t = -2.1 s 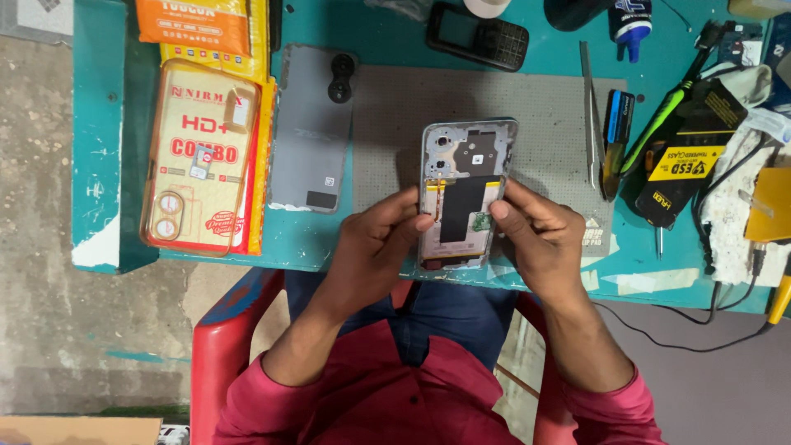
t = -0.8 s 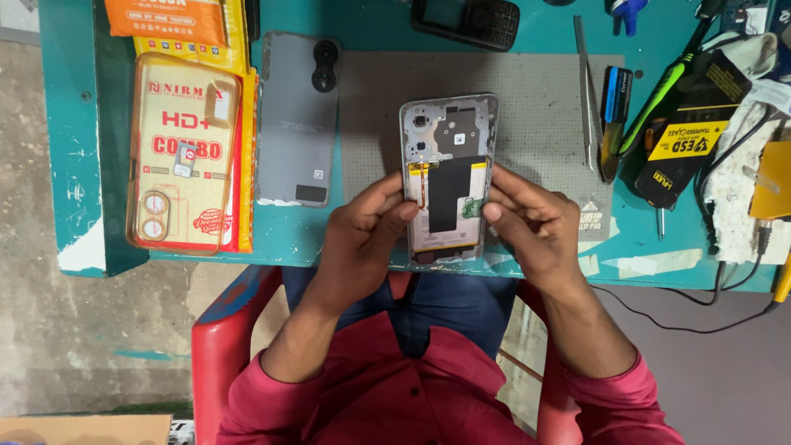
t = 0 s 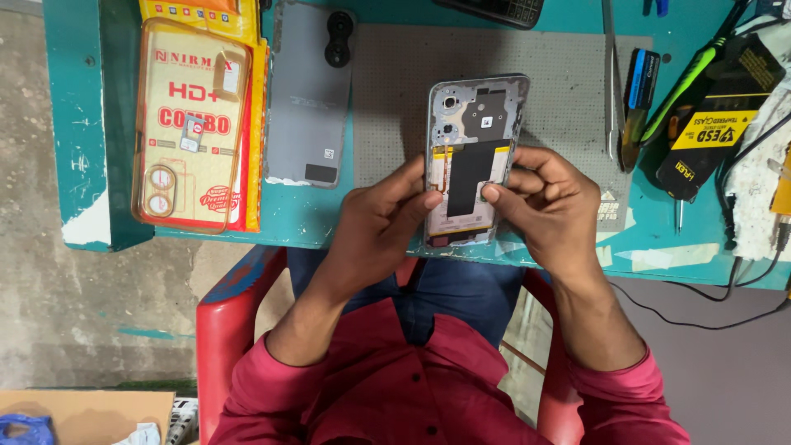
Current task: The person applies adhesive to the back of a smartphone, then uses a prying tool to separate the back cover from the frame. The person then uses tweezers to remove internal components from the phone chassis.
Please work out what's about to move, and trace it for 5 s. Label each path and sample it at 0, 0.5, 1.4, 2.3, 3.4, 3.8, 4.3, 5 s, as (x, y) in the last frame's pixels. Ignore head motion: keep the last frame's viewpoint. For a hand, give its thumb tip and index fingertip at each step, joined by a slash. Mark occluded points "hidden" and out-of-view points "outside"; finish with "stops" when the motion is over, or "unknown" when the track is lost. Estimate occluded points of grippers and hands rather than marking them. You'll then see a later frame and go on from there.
smartphone with exposed internals: (471, 161) (473, 163) (459, 157) (463, 157) (465, 156) (468, 156) (471, 162) (483, 171)
left hand: (436, 196)/(441, 148) (438, 197)/(445, 152) (425, 187)/(439, 149) (430, 189)/(443, 153) (436, 199)/(441, 168) (436, 200)/(441, 179) (428, 200)/(449, 168) (448, 229)/(461, 177)
right hand: (492, 191)/(499, 153) (494, 189)/(502, 155) (492, 203)/(500, 147) (488, 196)/(497, 146) (498, 191)/(512, 138) (505, 186)/(517, 138) (517, 175)/(519, 138) (521, 167)/(511, 141)

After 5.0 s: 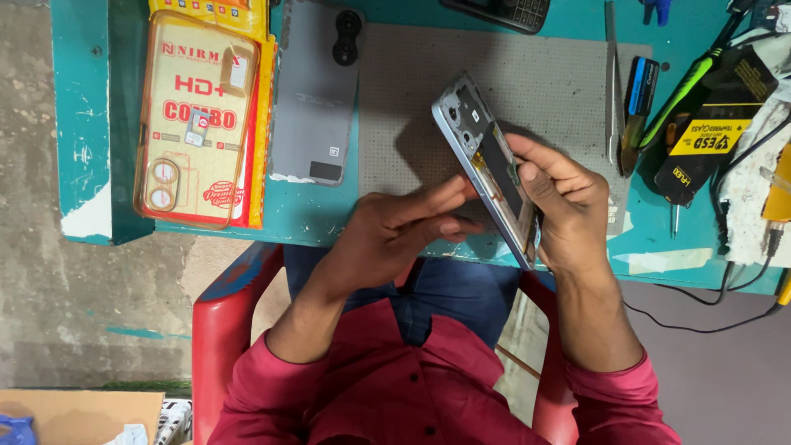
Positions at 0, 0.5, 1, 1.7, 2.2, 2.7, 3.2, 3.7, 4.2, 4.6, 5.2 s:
smartphone with exposed internals: (487, 169) (472, 149) (462, 142) (437, 126) (401, 145) (390, 164) (378, 165) (376, 163) (377, 162) (379, 163) (378, 154)
metal tweezers: (612, 80) (612, 80) (612, 80) (612, 80) (612, 80) (612, 80) (612, 80) (612, 80) (612, 80) (617, 74) (516, 258)
black and yellow tempered glass box: (713, 127) (713, 127) (713, 127) (713, 127) (713, 127) (713, 127) (753, 106) (745, 120) (742, 127) (710, 134) (710, 134)
left hand: (452, 225)/(466, 174) (436, 201)/(442, 149) (426, 186)/(431, 139) (413, 179)/(416, 132) (430, 195)/(422, 155) (437, 210)/(431, 169) (426, 207)/(409, 163) (430, 200)/(408, 166) (428, 198)/(408, 163) (429, 198)/(411, 168) (426, 186)/(417, 176)
right hand: (524, 166)/(514, 140) (527, 179)/(531, 135) (530, 195)/(517, 141) (519, 210)/(507, 157) (498, 208)/(492, 166) (522, 181)/(531, 155) (702, 170)/(728, 151) (669, 169)/(725, 154) (672, 181)/(708, 167) (604, 106)/(630, 93) (514, 260)/(524, 240)

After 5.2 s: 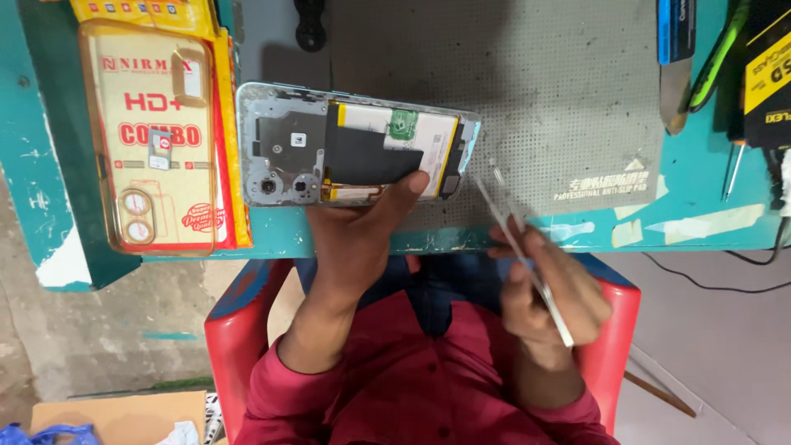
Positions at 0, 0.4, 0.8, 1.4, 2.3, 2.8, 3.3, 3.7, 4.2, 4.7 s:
smartphone with exposed internals: (358, 146) (345, 145) (342, 147) (344, 147) (351, 150) (346, 151) (340, 161) (344, 161) (347, 171) (348, 174)
metal tweezers: (524, 260) (487, 257) (481, 251) (482, 248) (483, 230) (497, 237) (521, 252) (568, 243) (513, 261) (507, 257)
left hand: (418, 178)/(406, 166) (411, 174)/(400, 168) (408, 173)/(398, 165) (408, 173)/(402, 161) (414, 176)/(408, 171) (405, 179)/(397, 160) (408, 182)/(399, 172) (410, 181)/(399, 170) (415, 189)/(410, 191) (418, 190)/(411, 196)
right hand: (524, 255)/(535, 231) (490, 250)/(490, 236) (483, 244)/(485, 229) (480, 238)/(486, 216) (481, 228)/(488, 204) (491, 237)/(501, 211) (527, 259)/(537, 228) (580, 252)/(590, 211) (507, 238)/(512, 225) (498, 232)/(506, 219)

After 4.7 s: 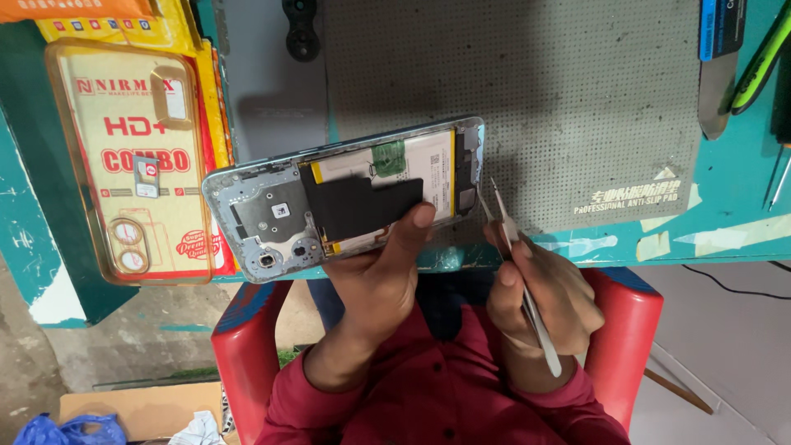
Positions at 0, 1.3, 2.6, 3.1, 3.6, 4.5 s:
smartphone with exposed internals: (346, 195) (349, 200) (349, 203) (354, 207) (353, 211) (362, 218)
metal tweezers: (522, 278) (517, 278) (515, 277) (515, 275) (507, 271) (511, 270)
left hand: (424, 211)/(416, 218) (426, 216)/(423, 213) (431, 222)/(424, 213) (437, 225)/(429, 214) (435, 226)/(428, 211) (443, 230)/(437, 221)
right hand: (512, 259)/(522, 241) (508, 264)/(522, 248) (503, 264)/(517, 247) (502, 258)/(516, 242) (495, 249)/(509, 237) (497, 253)/(514, 239)

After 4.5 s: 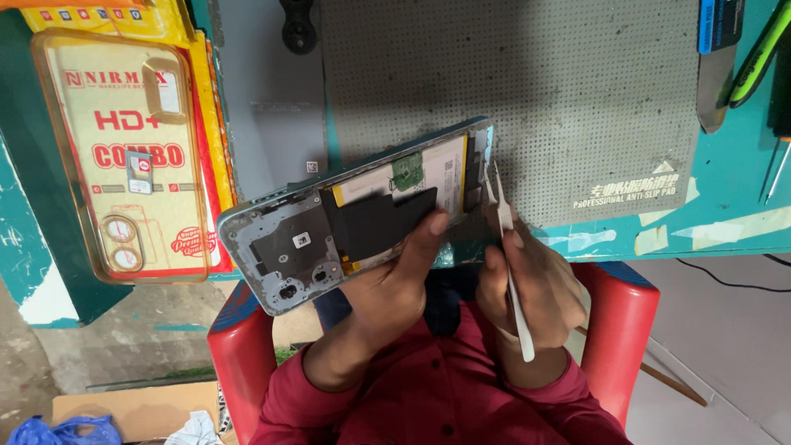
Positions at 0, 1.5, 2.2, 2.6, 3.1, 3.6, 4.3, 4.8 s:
smartphone with exposed internals: (358, 210) (356, 214) (353, 222) (361, 214) (369, 221) (362, 216) (363, 189) (384, 215)
metal tweezers: (510, 262) (519, 257) (526, 244) (526, 255) (517, 248) (550, 259) (672, 179) (688, 178)
left hand: (441, 222)/(435, 213) (442, 222)/(434, 211) (438, 226)/(433, 210) (446, 214)/(439, 209) (454, 226)/(452, 213) (446, 218)/(441, 210) (430, 216)/(415, 199) (450, 232)/(447, 210)
right hand: (497, 245)/(513, 230) (507, 243)/(520, 226) (518, 222)/(532, 212) (512, 239)/(529, 228) (503, 229)/(521, 220) (537, 243)/(542, 223) (594, 185)/(616, 166) (596, 159)/(648, 146)

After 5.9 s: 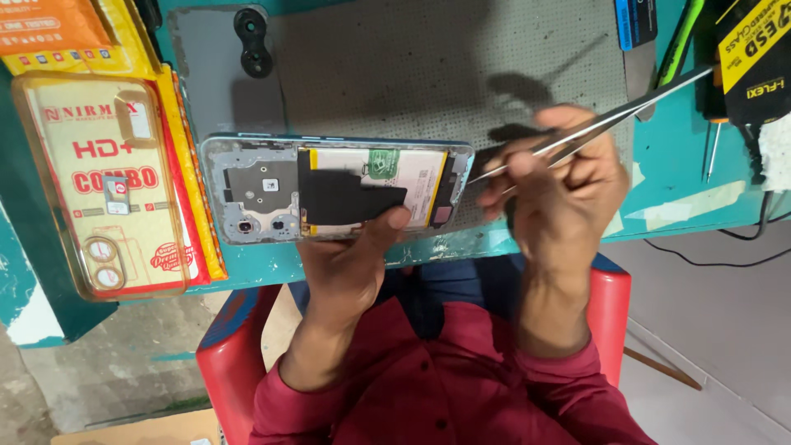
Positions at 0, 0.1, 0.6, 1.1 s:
smartphone with exposed internals: (335, 189) (338, 192) (349, 197) (350, 199)
metal tweezers: (593, 126) (616, 126) (634, 144) (631, 143)
left hand: (399, 216)/(386, 199) (398, 220)/(385, 198) (410, 218)/(406, 208) (410, 219)/(405, 208)
right hand: (517, 156)/(542, 123) (547, 147)/(569, 114) (537, 147)/(571, 131) (534, 148)/(567, 128)

